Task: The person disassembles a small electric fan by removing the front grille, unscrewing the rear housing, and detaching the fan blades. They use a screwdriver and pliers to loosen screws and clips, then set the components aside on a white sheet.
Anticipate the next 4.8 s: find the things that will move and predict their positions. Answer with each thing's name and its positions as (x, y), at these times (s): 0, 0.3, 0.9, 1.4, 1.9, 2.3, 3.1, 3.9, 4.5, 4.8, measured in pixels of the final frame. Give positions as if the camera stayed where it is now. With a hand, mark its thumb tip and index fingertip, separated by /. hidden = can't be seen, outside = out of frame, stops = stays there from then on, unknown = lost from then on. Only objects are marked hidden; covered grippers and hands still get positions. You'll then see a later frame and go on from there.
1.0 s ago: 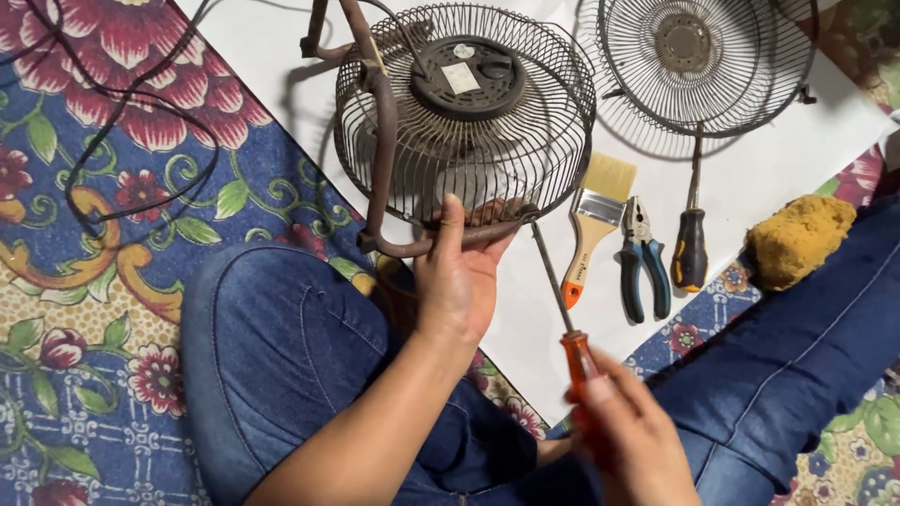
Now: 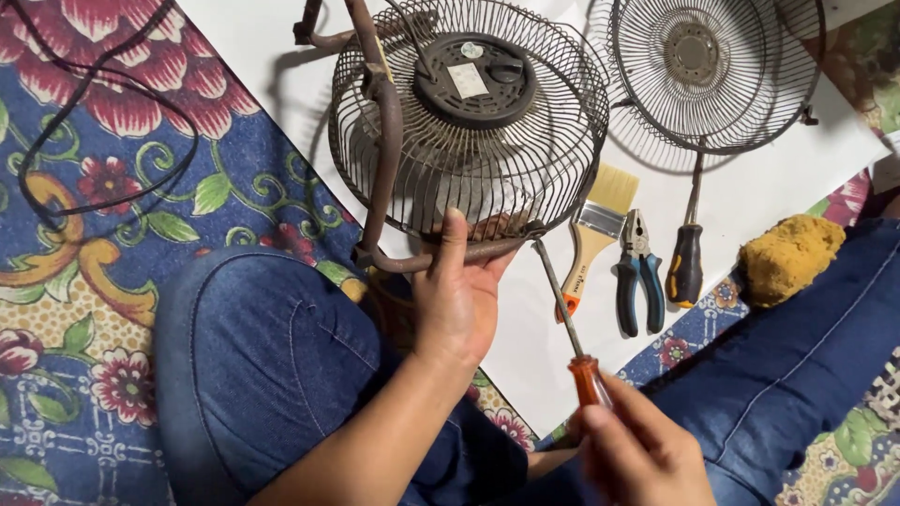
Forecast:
orange-handled screwdriver: (582, 363) (595, 357) (594, 369) (581, 369) (587, 373) (579, 354) (567, 369) (572, 372) (581, 371) (575, 381)
fan body with rear grille and stand: (464, 124) (460, 121) (464, 124) (463, 124) (465, 129) (464, 130) (456, 140) (454, 146) (464, 150) (468, 147)
left hand: (451, 214)/(460, 191) (454, 217)/(468, 195) (452, 216)/(483, 195) (451, 213)/(486, 198) (453, 211)/(485, 196) (447, 211)/(478, 196) (440, 210)/(471, 198) (438, 207)/(478, 197) (448, 211)/(489, 207) (453, 211)/(495, 208)
right hand: (601, 403)/(590, 366) (603, 409)/(615, 369) (595, 434)/(623, 382) (621, 413)/(573, 397) (640, 419)/(569, 391) (597, 400)/(604, 359) (556, 419)/(586, 370) (577, 417)/(580, 373) (572, 419)/(596, 363) (616, 387)/(565, 386)

